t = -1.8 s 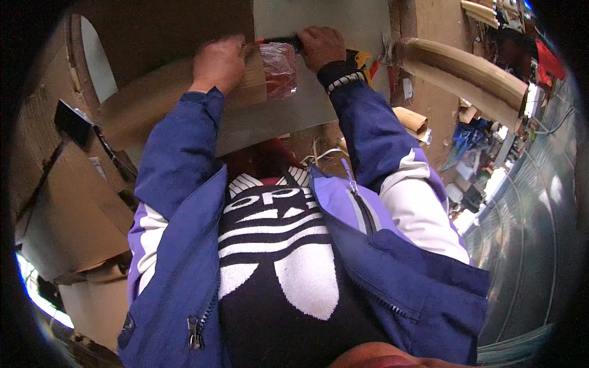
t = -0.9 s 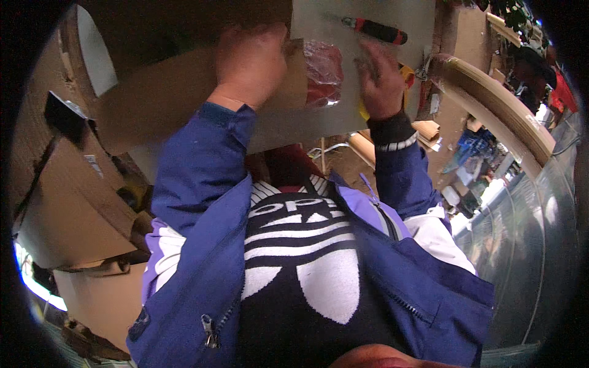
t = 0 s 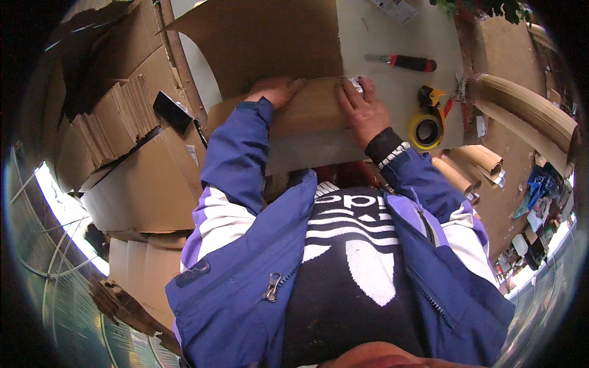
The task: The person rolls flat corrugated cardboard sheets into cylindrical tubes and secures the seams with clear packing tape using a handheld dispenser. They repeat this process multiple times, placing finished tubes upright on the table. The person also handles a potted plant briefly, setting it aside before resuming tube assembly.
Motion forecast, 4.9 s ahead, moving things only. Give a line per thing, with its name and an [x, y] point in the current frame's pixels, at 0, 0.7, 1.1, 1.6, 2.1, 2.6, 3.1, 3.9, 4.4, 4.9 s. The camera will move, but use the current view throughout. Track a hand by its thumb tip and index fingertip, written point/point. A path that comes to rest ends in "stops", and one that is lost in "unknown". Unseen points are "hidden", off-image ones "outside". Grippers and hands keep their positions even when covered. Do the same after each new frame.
corrugated cardboard wrap with potted plant: [285, 97] [273, 80] [276, 57] [269, 56] [278, 87] [275, 73] [272, 82] [266, 79] [271, 73] [295, 83]
left hand: [303, 83]/[294, 82] [336, 114]/[332, 72] [334, 97]/[336, 81] [333, 97]/[330, 57] [337, 132]/[330, 100] [335, 118]/[335, 85] [326, 115]/[324, 76] [327, 97]/[321, 58] [326, 110]/[322, 77] [311, 48]/[307, 34]
right hand: [351, 109]/[339, 89] [350, 103]/[338, 80] [348, 101]/[337, 62] [345, 86]/[332, 40] [354, 133]/[340, 94] [347, 108]/[333, 90] [342, 105]/[335, 75] [343, 94]/[332, 55] [343, 101]/[327, 76] [342, 94]/[321, 53]

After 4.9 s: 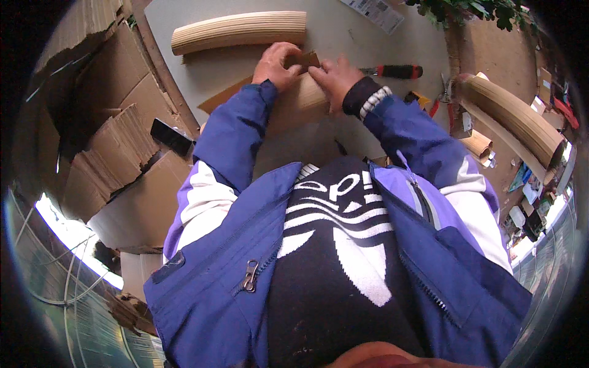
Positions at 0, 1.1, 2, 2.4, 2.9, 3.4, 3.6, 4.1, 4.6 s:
corrugated cardboard wrap with potted plant: [290, 101] [264, 122] [271, 116] [270, 116] [316, 88] [490, 174] [494, 150] [482, 112] [470, 114]
left hand: [303, 65]/[297, 50] [321, 120]/[314, 96] [329, 158]/[326, 151] [307, 123]/[305, 109] [334, 117]/[327, 93] [455, 161]/[473, 136] [463, 147]/[481, 126] [452, 130]/[466, 121] [451, 140]/[463, 131]
right hand: [335, 108]/[313, 69] [337, 119]/[329, 92] [333, 113]/[317, 71] [326, 108]/[316, 76] [374, 132]/[413, 101] [458, 158]/[469, 150] [450, 140]/[458, 131] [445, 123]/[470, 121] [451, 144]/[474, 142]

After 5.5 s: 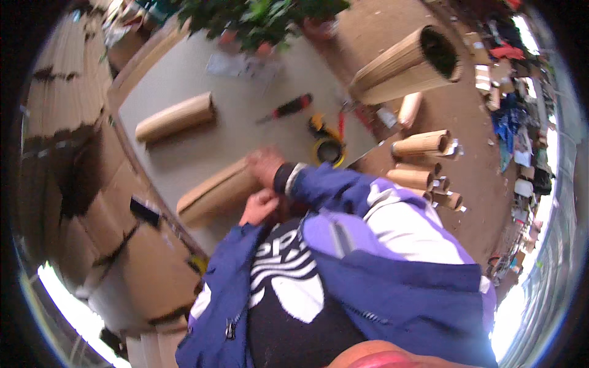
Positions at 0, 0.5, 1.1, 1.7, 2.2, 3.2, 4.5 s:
corrugated cardboard wrap with potted plant: [221, 189] [221, 193] [219, 190] [223, 191] [224, 191] [222, 186] [230, 163]
yellow tape dispenser: [325, 144] [325, 144] [324, 142] [271, 161] [276, 161] [288, 195] [257, 157]
left hand: [272, 204]/[276, 198] [260, 188]/[255, 160] [263, 182]/[256, 160] [268, 180]/[265, 164] [266, 179]/[265, 168] [270, 178]/[266, 160] [249, 156]/[238, 116]
right hand: [261, 178]/[253, 165] [278, 180]/[269, 161] [331, 144]/[336, 129] [274, 160]/[272, 139] [270, 158]/[273, 138] [293, 203]/[291, 173] [263, 176]/[259, 150]

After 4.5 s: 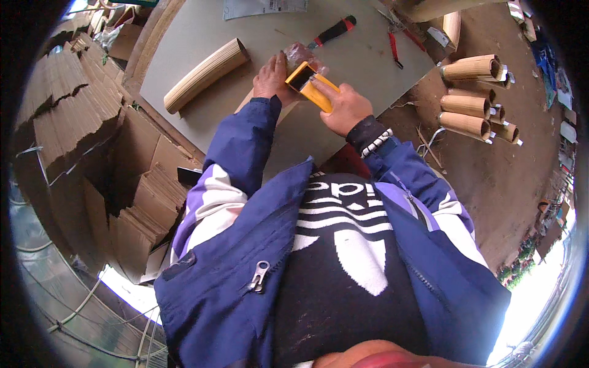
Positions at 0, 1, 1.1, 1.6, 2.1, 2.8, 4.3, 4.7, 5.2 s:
corrugated cardboard wrap with potted plant: [281, 103] [295, 138] [292, 138] [268, 115] [248, 121] [255, 127] [243, 129] [246, 124] [267, 132]
yellow tape dispenser: [313, 88] [351, 124] [347, 120] [306, 114] [272, 96] [293, 100] [280, 103] [302, 104] [308, 85]
left hand: [300, 91]/[278, 52] [302, 117]/[294, 98] [293, 117]/[285, 97] [283, 108]/[250, 87] [251, 101]/[220, 84] [261, 100]/[246, 84] [242, 109]/[214, 87] [251, 113]/[229, 87] [311, 134]/[280, 98]
right hand: [324, 109]/[314, 81] [365, 138]/[353, 119] [362, 137]/[349, 118] [328, 135]/[310, 113] [290, 111]/[274, 92] [315, 112]/[298, 96] [304, 114]/[286, 101] [321, 110]/[307, 92] [335, 92]/[316, 74]

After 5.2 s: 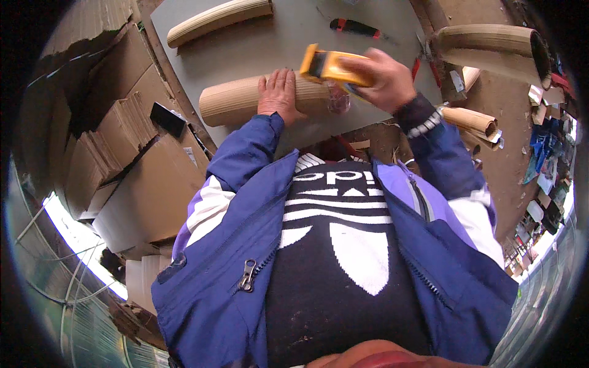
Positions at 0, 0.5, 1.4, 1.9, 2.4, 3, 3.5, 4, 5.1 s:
corrugated cardboard wrap with potted plant: [262, 98] [262, 92] [245, 58] [260, 87] [258, 125] [265, 108] [284, 106] [267, 86] [274, 71]
yellow tape dispenser: [336, 67] [368, 81] [350, 156] [319, 144] [337, 107] [377, 120] [355, 183] [297, 156] [360, 157]
left hand: [304, 116]/[289, 70] [311, 110]/[316, 66] [333, 71]/[328, 36] [332, 106]/[333, 65] [306, 141]/[290, 101] [334, 131]/[331, 87] [332, 117]/[325, 79] [337, 99]/[334, 57] [196, 92]/[203, 71]
right hand: [353, 85]/[345, 62] [382, 89]/[370, 76] [356, 164]/[355, 142] [325, 144]/[313, 128] [350, 100]/[325, 95] [384, 126]/[376, 103] [363, 197]/[359, 174] [301, 164]/[295, 146] [359, 171]/[368, 150]

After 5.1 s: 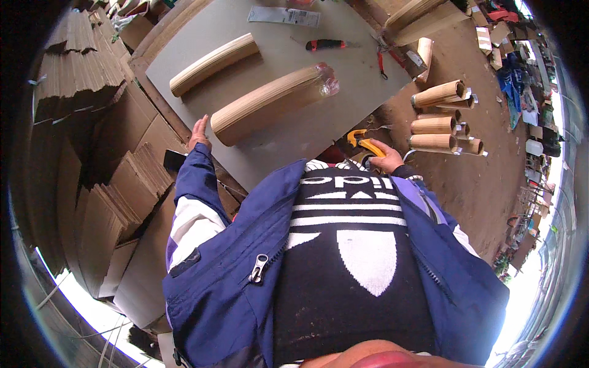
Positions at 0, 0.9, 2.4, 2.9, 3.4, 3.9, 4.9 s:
corrugated cardboard wrap with potted plant: [269, 103] [348, 88] [363, 109] [357, 112] [335, 123] [326, 134] [298, 141]
yellow tape dispenser: [366, 149] [404, 71] [405, 99] [390, 92] [386, 117] [344, 111] [334, 130]
left hand: [204, 137]/[206, 116] [344, 82]/[337, 61] [304, 124]/[309, 136] [338, 145]/[316, 122] [320, 166]/[300, 144] [304, 177]/[297, 152] [290, 185]/[277, 160]
right hand: [370, 161]/[370, 142] [412, 80]/[411, 54] [419, 102]/[397, 82] [400, 89]/[377, 75] [402, 118]/[379, 105] [354, 108]/[325, 105] [338, 126]/[315, 132]

